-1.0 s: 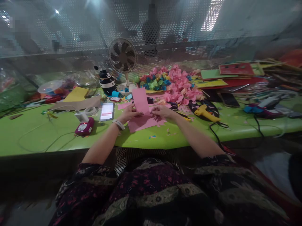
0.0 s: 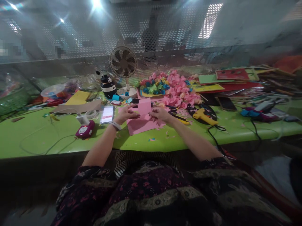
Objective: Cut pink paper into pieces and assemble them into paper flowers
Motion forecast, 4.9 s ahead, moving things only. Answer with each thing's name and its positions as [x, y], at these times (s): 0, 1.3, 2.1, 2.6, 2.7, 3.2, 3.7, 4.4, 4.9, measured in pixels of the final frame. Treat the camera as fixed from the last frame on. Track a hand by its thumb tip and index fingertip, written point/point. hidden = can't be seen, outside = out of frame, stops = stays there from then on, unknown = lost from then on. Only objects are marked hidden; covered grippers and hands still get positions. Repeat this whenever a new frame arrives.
small folded pink paper strip: [144, 107] [144, 104] [144, 106] [144, 109] [144, 109] [143, 107] [143, 99] [153, 120] [141, 108]
left hand: [139, 116]/[137, 106] [140, 111]/[135, 100] [142, 113]/[142, 107] [145, 115]/[142, 111] [146, 115]/[145, 112] [140, 107]/[138, 107] [133, 105]/[137, 103] [142, 110]/[144, 115] [142, 107]/[140, 109]
right hand: [146, 114]/[151, 116] [146, 109]/[151, 112] [146, 110]/[150, 112] [145, 112]/[147, 114] [145, 113]/[147, 115] [146, 109]/[151, 113] [148, 108]/[150, 108] [154, 108]/[155, 111] [151, 112]/[148, 109]

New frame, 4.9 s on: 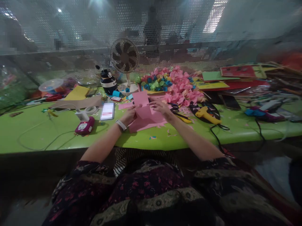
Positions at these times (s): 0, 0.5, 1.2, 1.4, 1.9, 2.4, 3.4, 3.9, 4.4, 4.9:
small folded pink paper strip: [142, 105] [144, 105] [143, 102] [143, 102] [146, 103] [148, 103] [147, 103] [144, 105] [144, 107] [151, 102]
left hand: [143, 104]/[141, 106] [144, 104]/[143, 106] [146, 108]/[145, 102] [146, 107]/[145, 102] [147, 110]/[146, 103] [151, 116]/[150, 114] [151, 117]/[149, 115] [148, 114]/[145, 111] [147, 113]/[144, 109] [142, 110]/[139, 104]
right hand: [152, 109]/[149, 106] [147, 109]/[153, 112] [147, 109]/[152, 112] [147, 109]/[152, 112] [149, 105]/[154, 107] [152, 103]/[155, 106] [151, 102]/[155, 105] [147, 115]/[151, 115] [146, 113]/[150, 115] [151, 107]/[157, 109]

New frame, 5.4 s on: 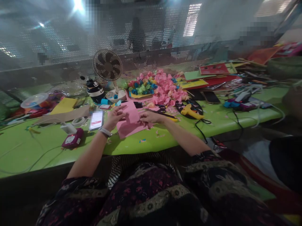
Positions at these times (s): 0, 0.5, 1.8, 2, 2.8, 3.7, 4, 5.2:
small folded pink paper strip: [131, 112] [124, 115] [129, 120] stops
yellow and black utility knife: [169, 117] [162, 115] [146, 119] [145, 120] [145, 125] [143, 126] [141, 125] [156, 115]
left hand: [129, 114]/[126, 106] [124, 118]/[122, 112] [125, 118]/[123, 114] [126, 119]/[125, 116] [128, 139]/[132, 127] [125, 130]/[130, 126] [125, 125]/[127, 124] [127, 127]/[125, 124]
right hand: [138, 122]/[139, 123] [166, 118]/[165, 115] [154, 122]/[152, 119] [149, 123]/[150, 119] [148, 127]/[151, 125] [146, 129]/[150, 127] [144, 129]/[147, 126] [158, 117]/[160, 115]

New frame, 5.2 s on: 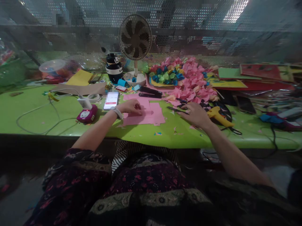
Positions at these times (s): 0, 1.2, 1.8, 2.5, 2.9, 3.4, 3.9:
small folded pink paper strip: [144, 107] [153, 97] [152, 97] [152, 98] [153, 98] [153, 98] [154, 101]
yellow and black utility knife: [181, 110] [204, 115] stops
left hand: [142, 115]/[140, 111] [150, 94]/[149, 97] [149, 97]/[150, 97] [154, 102]/[155, 102] [154, 102]/[155, 102] [155, 102]/[155, 103] [155, 104]/[155, 104]

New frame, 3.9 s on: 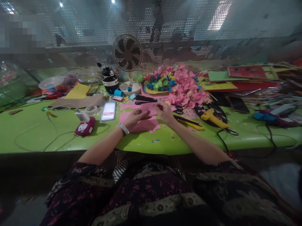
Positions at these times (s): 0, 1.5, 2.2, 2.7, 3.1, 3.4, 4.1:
small folded pink paper strip: [149, 109] [151, 105] [142, 105] [142, 104] [141, 105] [141, 105] [144, 106]
yellow and black utility knife: [190, 123] [190, 123] [190, 123] [183, 119] [166, 110] [165, 111] [162, 111]
left hand: [150, 112]/[151, 111] [144, 111]/[142, 107] [143, 110]/[140, 106] [138, 103]/[136, 107] [138, 102]/[134, 109] [139, 103]/[135, 109] [143, 104]/[139, 107]
right hand: [152, 104]/[156, 109] [151, 107]/[158, 112] [163, 103]/[164, 106] [178, 121]/[180, 120] [169, 113]/[169, 110] [168, 112]/[167, 110] [164, 114]/[163, 110]

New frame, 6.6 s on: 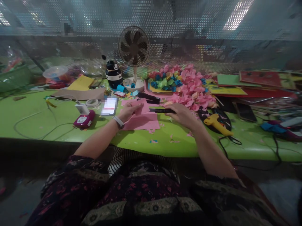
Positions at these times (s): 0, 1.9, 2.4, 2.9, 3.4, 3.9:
small folded pink paper strip: [143, 107] hidden [133, 115] [133, 110] [134, 105] [135, 105]
yellow and black utility knife: [162, 110] [184, 118] [200, 127] stops
large pink paper sheet: [143, 120] [143, 120] [143, 120] [141, 120] [148, 126] [150, 124]
right hand: [165, 114]/[162, 109] [184, 121]/[183, 119] [162, 118]/[162, 116] [148, 118]/[149, 114] [156, 125]/[157, 118] [161, 120]/[157, 113]

